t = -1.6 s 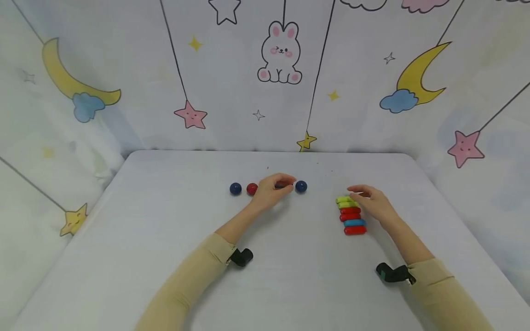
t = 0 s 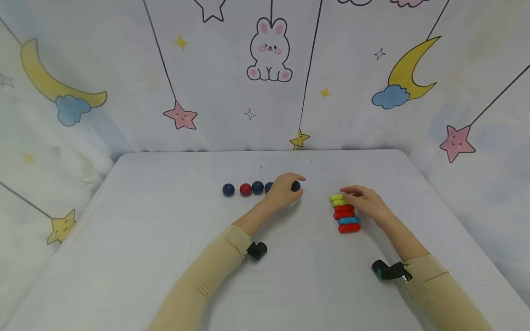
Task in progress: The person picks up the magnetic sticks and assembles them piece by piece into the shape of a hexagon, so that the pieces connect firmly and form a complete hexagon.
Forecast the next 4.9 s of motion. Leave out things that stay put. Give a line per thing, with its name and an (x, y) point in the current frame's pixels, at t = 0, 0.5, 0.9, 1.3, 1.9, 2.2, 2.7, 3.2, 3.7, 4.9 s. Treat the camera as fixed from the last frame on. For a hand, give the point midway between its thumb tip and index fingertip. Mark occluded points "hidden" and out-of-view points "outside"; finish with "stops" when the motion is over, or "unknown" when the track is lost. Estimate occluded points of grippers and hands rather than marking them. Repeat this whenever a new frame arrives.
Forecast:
dark blue magnetic ball: (296, 186) (301, 191) (303, 194) (303, 198) (294, 206) (283, 213) (267, 223) (249, 234) (238, 242) (236, 243)
yellow magnetic stick: (338, 197) (338, 197) (338, 197) (338, 197) (337, 197) (337, 196) (335, 197) (332, 196) (324, 196) (271, 229)
left hand: (306, 185) (307, 190) (309, 195) (308, 199) (300, 207) (288, 214) (272, 224) (255, 236) (243, 244) (241, 245)
right hand: (345, 194) (344, 194) (344, 195) (345, 195) (345, 195) (344, 195) (341, 194) (335, 195) (326, 197) (271, 230)

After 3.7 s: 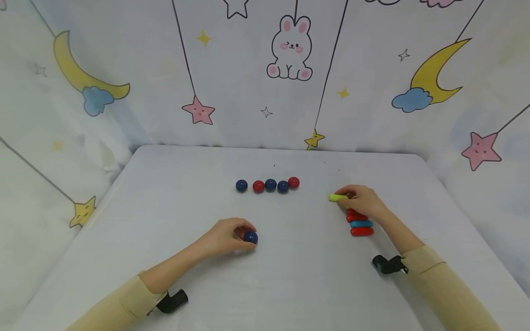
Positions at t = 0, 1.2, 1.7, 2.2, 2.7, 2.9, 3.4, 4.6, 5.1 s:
yellow magnetic stick: (338, 198) (284, 228) (271, 236) (267, 237) stops
red magnetic ball: (294, 183) (294, 183) (294, 183) (294, 183) (294, 183) (294, 183) (295, 182) (285, 226) (281, 230)
right hand: (340, 199) (284, 229) (271, 238) (268, 238) (292, 191) (298, 183) (296, 183) (286, 227) (282, 232)

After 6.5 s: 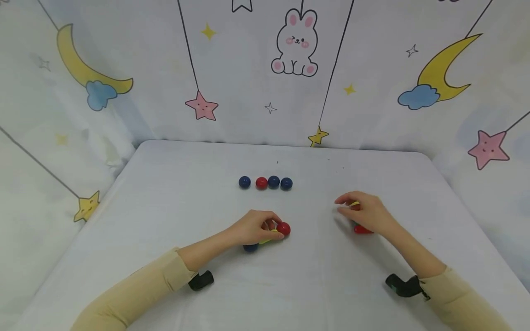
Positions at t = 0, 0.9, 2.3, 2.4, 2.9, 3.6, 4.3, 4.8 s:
dark blue magnetic ball: (250, 247) (249, 248) (249, 249) (248, 249) (235, 249) stops
red magnetic ball: (283, 229) (283, 230) (282, 231) (281, 231) (269, 226) stops
yellow magnetic stick: (354, 204) (352, 200) (298, 226) (297, 226) (284, 228) stops
dark blue magnetic ball: (287, 184) (287, 184) (287, 184) (287, 184) (287, 184) (286, 184) (289, 192) (297, 215)
right hand: (340, 207) (353, 200) (296, 229) (295, 229) (288, 218) (287, 184) (288, 194) (296, 216)

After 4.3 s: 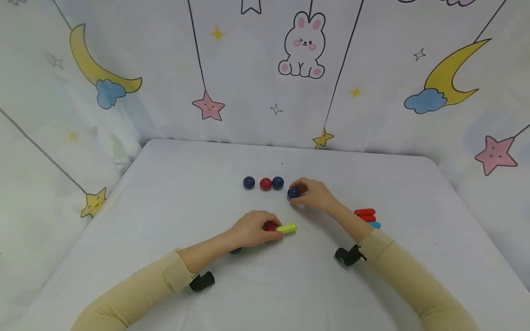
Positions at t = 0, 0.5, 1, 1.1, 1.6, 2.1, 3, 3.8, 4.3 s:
dark blue magnetic ball: (235, 250) (236, 250) (234, 250) (232, 249) (218, 236) (217, 236) stops
yellow magnetic stick: (287, 228) (286, 228) (285, 229) (283, 229) (274, 229) stops
dark blue magnetic ball: (293, 193) (301, 217) (301, 224) (299, 225) (290, 227) stops
red magnetic stick: (364, 212) (364, 212) (364, 212) (364, 212) (364, 212) (364, 212) (362, 212) (327, 217) (306, 227)
right hand: (293, 195) (300, 218) (300, 225) (299, 226) (291, 228) (291, 229) (366, 208) (327, 219) (305, 231)

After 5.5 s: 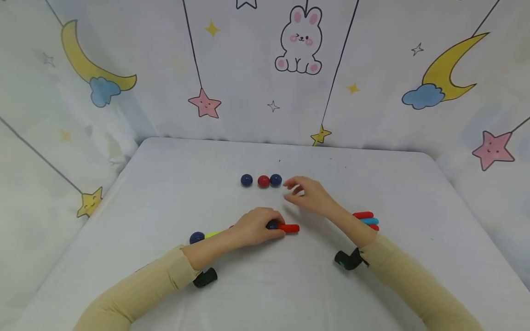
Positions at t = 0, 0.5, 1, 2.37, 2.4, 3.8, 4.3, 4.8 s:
dark blue magnetic ball: (197, 238) (195, 238) (194, 238) (192, 239) (191, 239) (182, 239) stops
yellow magnetic stick: (212, 234) (210, 234) (209, 235) (208, 235) (208, 235) (201, 235) stops
red magnetic ball: hidden (230, 226) hidden (228, 228) (227, 228) (220, 229) (219, 229) (215, 229)
red magnetic stick: (289, 228) (287, 228) (286, 227) (283, 225) (284, 225) (278, 224) stops
dark blue magnetic ball: (276, 180) (275, 180) (289, 193) (300, 225) (299, 226) (292, 225) (290, 225) (287, 226)
red magnetic stick: (364, 215) (364, 215) (364, 215) (364, 215) (364, 215) (352, 210) (317, 220) (305, 222)
right hand: (287, 193) (274, 181) (288, 194) (302, 226) (302, 227) (351, 213) (316, 223) (302, 226)

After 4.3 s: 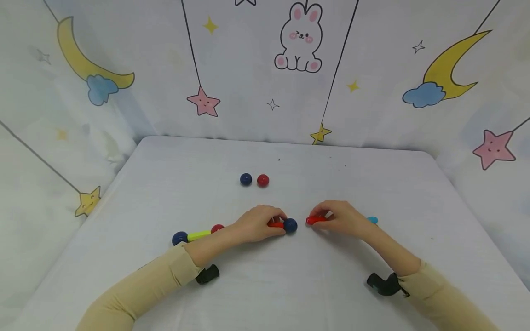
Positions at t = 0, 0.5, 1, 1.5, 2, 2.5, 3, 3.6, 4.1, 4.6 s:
dark blue magnetic ball: (180, 239) (177, 238) (160, 238) (157, 238) (155, 239) (156, 239) (156, 239) (156, 239) (171, 230) (194, 241)
yellow magnetic stick: (199, 235) (196, 235) (180, 234) (177, 235) (176, 235) (176, 236) (175, 235) (176, 236) (193, 233) (209, 230)
red magnetic ball: (218, 229) (214, 229) (199, 230) (196, 230) (195, 230) (195, 231) (194, 231) (195, 231) (207, 221) (219, 211)
yellow magnetic stick: hidden hidden (216, 228) (213, 228) (212, 228) (211, 229) (212, 229) (212, 228) (236, 212) (240, 211)
dark blue magnetic ball: hidden hidden (234, 221) (231, 222) (230, 221) (229, 221) (229, 221) (229, 222) (246, 214) (255, 204)
red magnetic stick: (277, 224) (274, 225) hidden hidden hidden hidden hidden hidden (263, 215) (271, 201)
dark blue magnetic ball: (290, 225) (287, 225) (276, 219) (271, 220) (270, 220) (270, 220) (271, 218) (270, 218) (280, 212) (287, 197)
red magnetic stick: (316, 220) (304, 222) (291, 221) (286, 221) (285, 221) (286, 221) (286, 221) (285, 220) (296, 208) (302, 198)
red magnetic ball: (263, 180) (263, 180) (263, 180) (263, 180) (263, 180) (291, 198) (303, 213) (301, 216) (313, 203) (317, 196)
left hand: (287, 227) (284, 228) (288, 225) (285, 226) (283, 226) (284, 226) (284, 225) (284, 225) (252, 217) (229, 218)
right hand: (315, 223) (302, 225) (292, 224) (274, 183) (262, 182) (291, 200) (302, 215) (293, 222) (302, 210) (309, 201)

